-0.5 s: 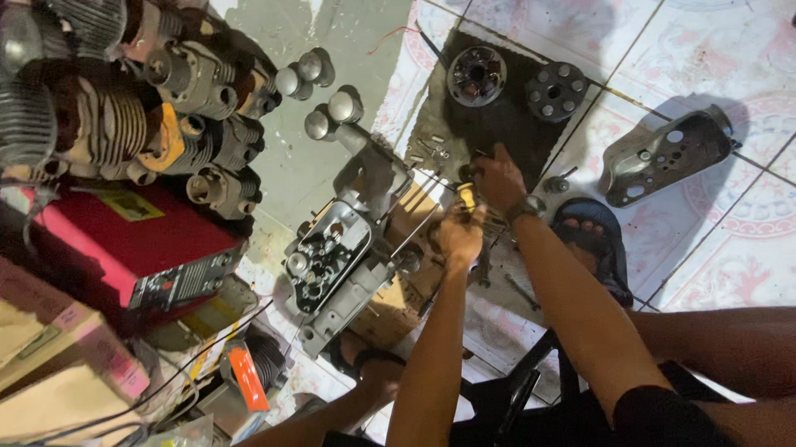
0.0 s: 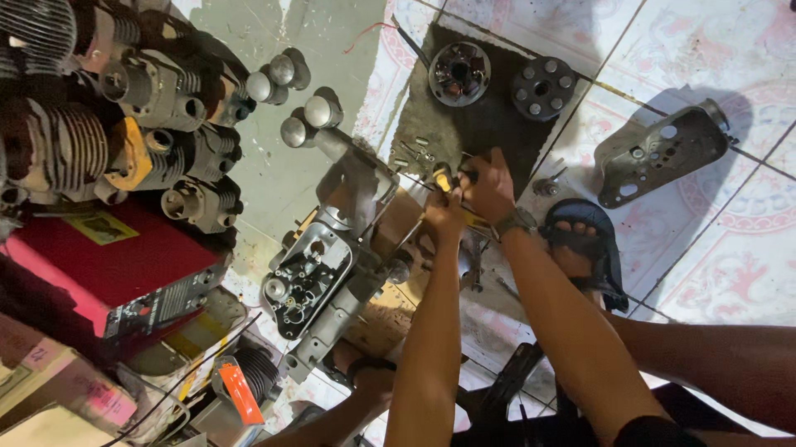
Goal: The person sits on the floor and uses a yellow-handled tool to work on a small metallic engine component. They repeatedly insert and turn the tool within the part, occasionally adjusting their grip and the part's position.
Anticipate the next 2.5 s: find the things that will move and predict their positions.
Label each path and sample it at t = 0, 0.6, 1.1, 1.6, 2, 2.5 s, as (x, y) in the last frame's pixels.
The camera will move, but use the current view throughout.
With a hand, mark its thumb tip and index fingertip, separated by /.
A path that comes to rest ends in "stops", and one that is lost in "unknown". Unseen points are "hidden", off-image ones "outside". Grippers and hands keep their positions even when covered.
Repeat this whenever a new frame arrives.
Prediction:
yellow-handled pliers: (453, 194) (466, 232) stops
small metal engine part: (466, 175) (437, 182) (377, 259) (295, 313) (310, 305) (321, 244)
left hand: (457, 189)/(448, 192) (462, 199)/(450, 191) (399, 248)/(379, 242) (296, 315)/(277, 305) (274, 313)/(256, 299) (255, 297)/(245, 290)
right hand: (463, 176)/(469, 168) (446, 188)/(448, 182) (375, 264)/(372, 271) (313, 328)/(293, 304) (328, 310)/(303, 292) (339, 255)/(329, 238)

